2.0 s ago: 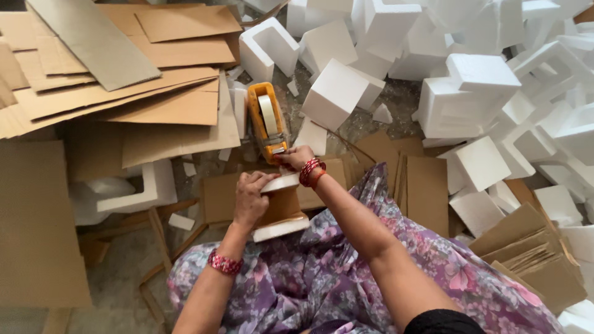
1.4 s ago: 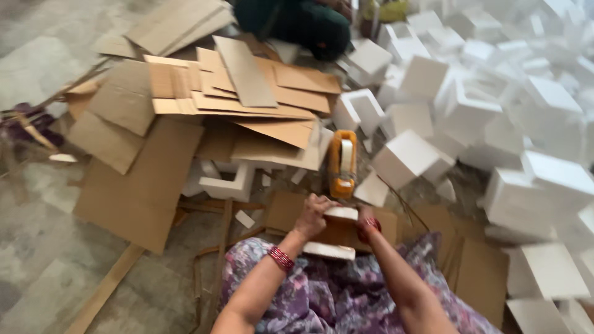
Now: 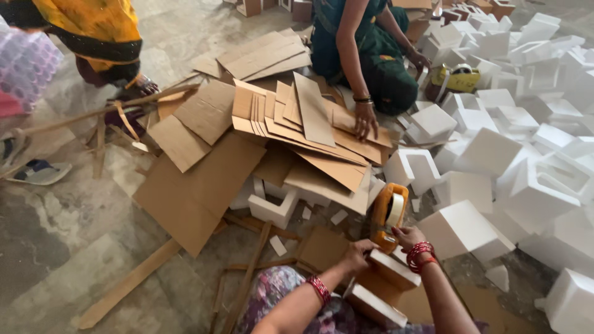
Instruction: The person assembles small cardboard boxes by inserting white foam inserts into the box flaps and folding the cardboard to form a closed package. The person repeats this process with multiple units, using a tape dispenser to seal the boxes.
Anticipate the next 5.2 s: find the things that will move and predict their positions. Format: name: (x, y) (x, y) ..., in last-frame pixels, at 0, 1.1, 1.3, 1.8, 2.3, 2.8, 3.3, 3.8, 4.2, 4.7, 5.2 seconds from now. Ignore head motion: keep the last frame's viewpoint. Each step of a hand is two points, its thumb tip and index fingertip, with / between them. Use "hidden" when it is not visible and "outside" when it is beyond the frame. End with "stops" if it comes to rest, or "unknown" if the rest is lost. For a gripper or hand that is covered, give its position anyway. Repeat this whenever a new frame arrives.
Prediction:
white foam insert covered with cardboard: (382, 288) (384, 273) (385, 273) (381, 276) (378, 274) (387, 285) (388, 284) (380, 293) (378, 294) (396, 275) (396, 272)
left hand: (377, 260)/(383, 249) (370, 251)/(384, 241) (372, 252)/(388, 242) (373, 258)/(391, 247) (372, 260)/(373, 250) (378, 270)/(381, 259) (381, 269)/(385, 256) (381, 270)/(383, 247) (376, 275)/(376, 261) (373, 264)/(371, 258) (384, 257)/(389, 242)
right hand: (392, 224)/(395, 229) (383, 267)/(380, 269) (378, 270)/(376, 274) (367, 270)/(365, 270) (376, 269)/(380, 268) (385, 228)/(383, 235) (384, 234)/(389, 239) (382, 267)/(389, 268) (383, 247)/(385, 246) (412, 272)/(423, 261) (407, 227)/(409, 228)

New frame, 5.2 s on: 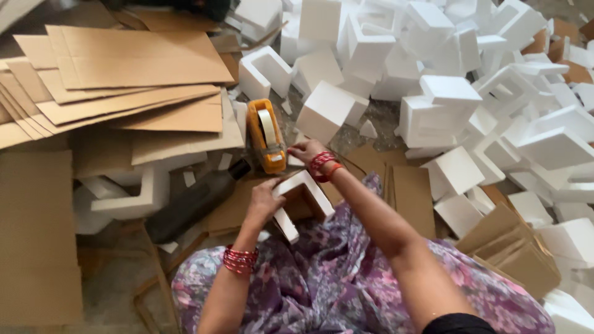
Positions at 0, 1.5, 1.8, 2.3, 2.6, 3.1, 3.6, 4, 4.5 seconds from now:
white foam insert covered with cardboard: (301, 202) (296, 204) (293, 210) (295, 213) (296, 212) (299, 247) (310, 255) (316, 269) (324, 277)
left hand: (283, 197)/(280, 178) (279, 198)/(277, 183) (278, 204)/(276, 188) (279, 208)/(274, 193) (280, 204)/(274, 191) (298, 271)/(302, 258) (309, 293)/(313, 290) (306, 284)/(306, 282) (298, 259)/(294, 243)
right hand: (289, 150)/(293, 148) (289, 202)/(287, 195) (291, 227)/(283, 222) (274, 165)/(275, 172) (275, 170)/(281, 171) (294, 216)/(299, 205) (305, 235)/(309, 201) (323, 205)/(329, 190) (339, 260)/(344, 242)

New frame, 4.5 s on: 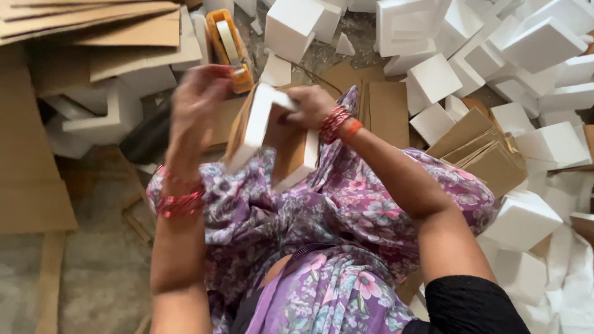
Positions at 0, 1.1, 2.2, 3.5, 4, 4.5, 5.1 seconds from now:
white foam insert covered with cardboard: (274, 137) (350, 139) hidden hidden hidden hidden hidden
dark plastic bottle: (148, 137) (148, 137) (162, 135) (88, 180) (95, 172) stops
white U-shaped foam insert: hidden hidden outside outside outside (552, 12) (497, 73)
white U-shaped foam insert: (407, 28) (407, 28) (407, 28) (450, 23) (391, 94) stops
left hand: (227, 90)/(224, 78) (261, 169)/(266, 158) (198, 113)/(181, 86) (103, 169)/(38, 183) (115, 180)/(62, 195) (235, 172)/(228, 175) (305, 199)/(297, 194)
right hand: (285, 121)/(290, 106) (344, 133)/(348, 104) outside (507, 64)/(525, 58) (485, 7)/outside (529, 35)/(562, 18) (521, 82)/(565, 56)

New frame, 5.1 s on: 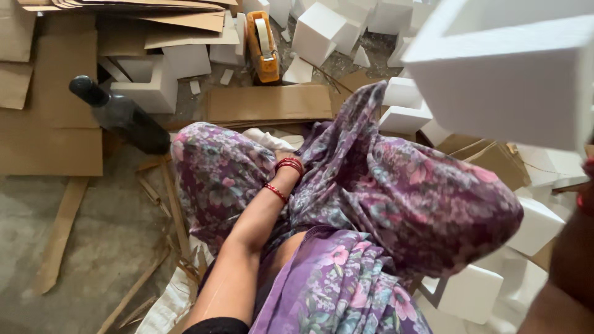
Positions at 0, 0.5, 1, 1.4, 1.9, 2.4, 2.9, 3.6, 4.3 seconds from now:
white U-shaped foam insert: (506, 74) (409, 60) (344, 50) (305, 44) (303, 37) (300, 41) (291, 41) (261, 42) (262, 45)
tan cardboard strip: (268, 103) (268, 103) (268, 103) (268, 103) (268, 103) (263, 84) (261, 76) (247, 77) (282, 73)
left hand: (304, 167)/(297, 163) (297, 172)/(294, 168) (292, 171)/(293, 168) (241, 118)/(247, 120) (219, 73)/(215, 61) (230, 73)/(220, 61) (217, 56)/(212, 50) (222, 50)/(217, 42) (251, 53)/(239, 40)

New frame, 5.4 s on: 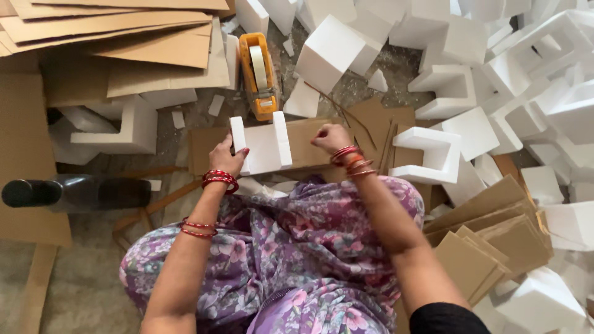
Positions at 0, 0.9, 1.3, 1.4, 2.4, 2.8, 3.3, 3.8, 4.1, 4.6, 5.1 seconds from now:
white U-shaped foam insert: (261, 146) (260, 144) (260, 145) (259, 144) (253, 139) (270, 136) (274, 138) (270, 142) (263, 141) (259, 143) (260, 146)
tan cardboard strip: (297, 146) (297, 142) (297, 141) (296, 141) (269, 164) (274, 166) hidden hidden hidden hidden hidden
orange-brown cardboard strip: (410, 158) (410, 158) (410, 158) (410, 158) (410, 158) (410, 158) (410, 158) (413, 152) (412, 156) (406, 157) (442, 158)
left hand: (247, 151)/(230, 130) (245, 151)/(228, 131) (245, 151)/(227, 131) (245, 150)/(227, 131) (264, 177)/(266, 121) (261, 174)/(277, 119) (259, 175)/(273, 123) (257, 175)/(268, 123) (254, 173)/(265, 125) (255, 176)/(265, 129) (256, 179)/(265, 135)
right hand: (316, 140)/(322, 136) (318, 141)/(332, 133) (317, 134)/(323, 133) (310, 133)/(315, 132) (264, 171)/(270, 154) (379, 113)/(399, 86) (564, 155)/(558, 146) (391, 168)/(429, 149) (389, 169)/(425, 150) (382, 171)/(419, 154) (430, 163)/(458, 134)

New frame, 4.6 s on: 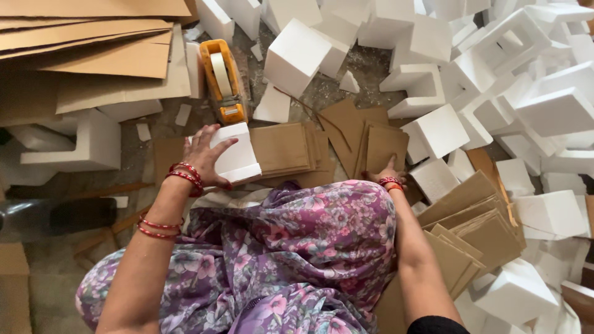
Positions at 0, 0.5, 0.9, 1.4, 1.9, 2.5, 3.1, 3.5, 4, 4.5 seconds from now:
white U-shaped foam insert: (230, 155) (232, 157) (234, 160) (226, 170) (222, 166) (221, 184) (224, 176) (242, 177) (248, 161) (249, 162)
orange-brown cardboard strip: (385, 156) (416, 157) (334, 124) (253, 146) (251, 144) (249, 146) (248, 149) (249, 148) (247, 157) (247, 162)
left hand: (229, 189)/(235, 140) (230, 192)/(236, 146) (231, 193)/(236, 149) (238, 191)/(237, 150) (226, 166)/(231, 135) (233, 158)/(224, 133) (232, 146)/(224, 133) (231, 148)/(225, 133) (224, 148)/(223, 141) (233, 146)/(230, 144)
right hand: (362, 172)/(397, 152) (404, 164)/(430, 132) (406, 137)/(356, 112) (262, 145)/(261, 132) (265, 154)/(266, 142) (263, 151)/(261, 141) (263, 151)/(260, 150) (267, 149)/(264, 152) (256, 154)/(259, 154) (250, 156)/(261, 153)

